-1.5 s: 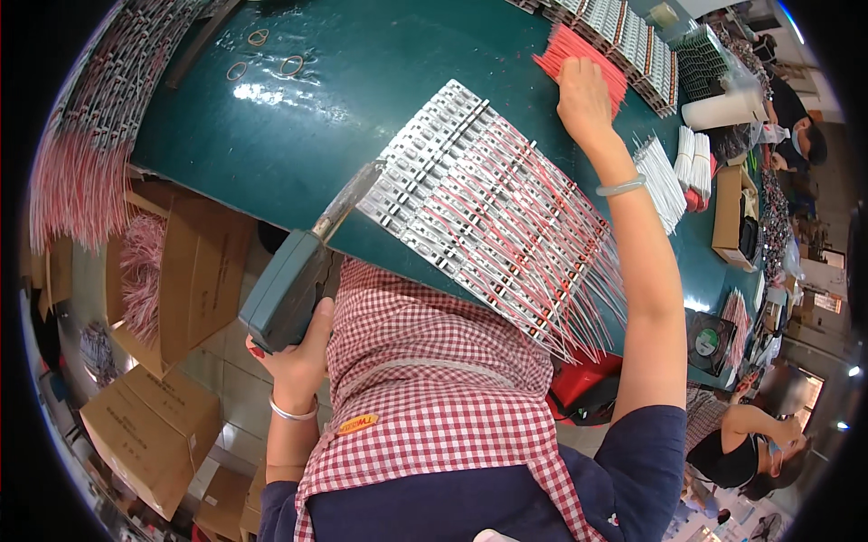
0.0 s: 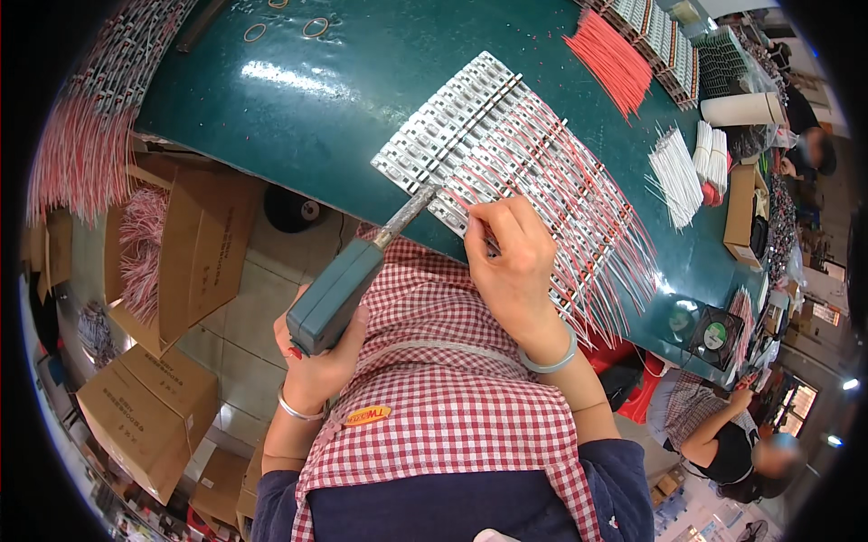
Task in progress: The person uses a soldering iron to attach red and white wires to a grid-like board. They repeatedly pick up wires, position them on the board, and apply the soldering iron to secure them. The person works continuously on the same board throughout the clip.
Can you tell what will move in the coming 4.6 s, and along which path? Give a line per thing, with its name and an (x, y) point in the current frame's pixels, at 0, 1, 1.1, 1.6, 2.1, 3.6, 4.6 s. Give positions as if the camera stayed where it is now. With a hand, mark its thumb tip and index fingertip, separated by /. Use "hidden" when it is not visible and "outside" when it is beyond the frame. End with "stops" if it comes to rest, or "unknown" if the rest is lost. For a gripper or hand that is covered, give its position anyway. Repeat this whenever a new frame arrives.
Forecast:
teal soldering gun: (346, 278) (338, 277) (331, 278) (319, 284) (339, 289) (298, 248) (138, 348)
white grid board with red and white wires: (509, 187) (509, 187) (509, 187) (509, 187) (509, 187) (503, 189) outside
thin red wire: hidden hidden (500, 232) (458, 224) (449, 215) hidden hidden
left hand: (360, 310)/(351, 295) (356, 310)/(345, 294) (353, 309)/(340, 291) (345, 314)/(329, 293) (354, 318)/(345, 305) (334, 284)/(305, 250) (168, 328)/(146, 330)
right hand: (478, 223)/(480, 216) (487, 228)/(487, 222) (515, 244)/(514, 236) (471, 236)/(474, 230) (460, 228)/(464, 224) (571, 168)/(583, 144) outside

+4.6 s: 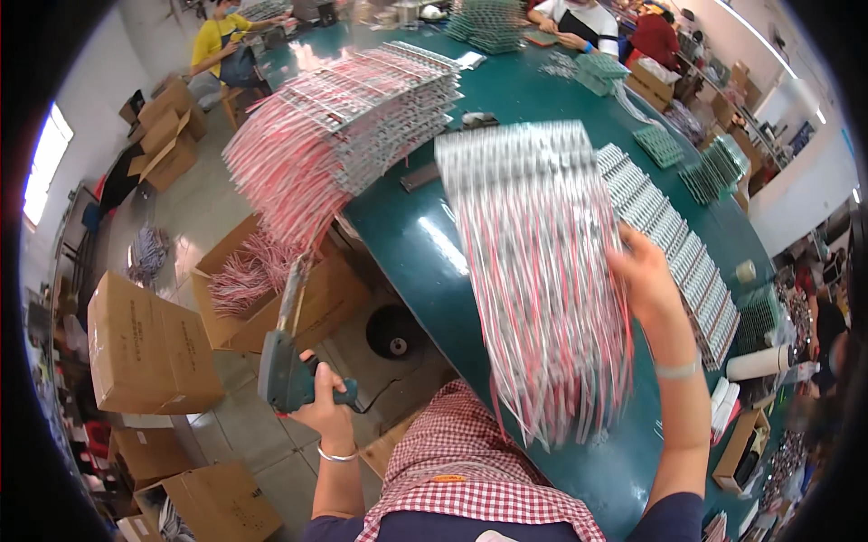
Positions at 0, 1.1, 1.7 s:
teal soldering gun: (283, 355) (314, 327) (372, 305)
white grid board with red and white wires: (540, 264) (364, 102) (364, 102)
left hand: (322, 366)/(298, 351) (348, 342)/(336, 330) (405, 327)/(395, 310)
right hand: (604, 251)/(600, 228) (654, 262)/(665, 241) (705, 325)/(710, 306)

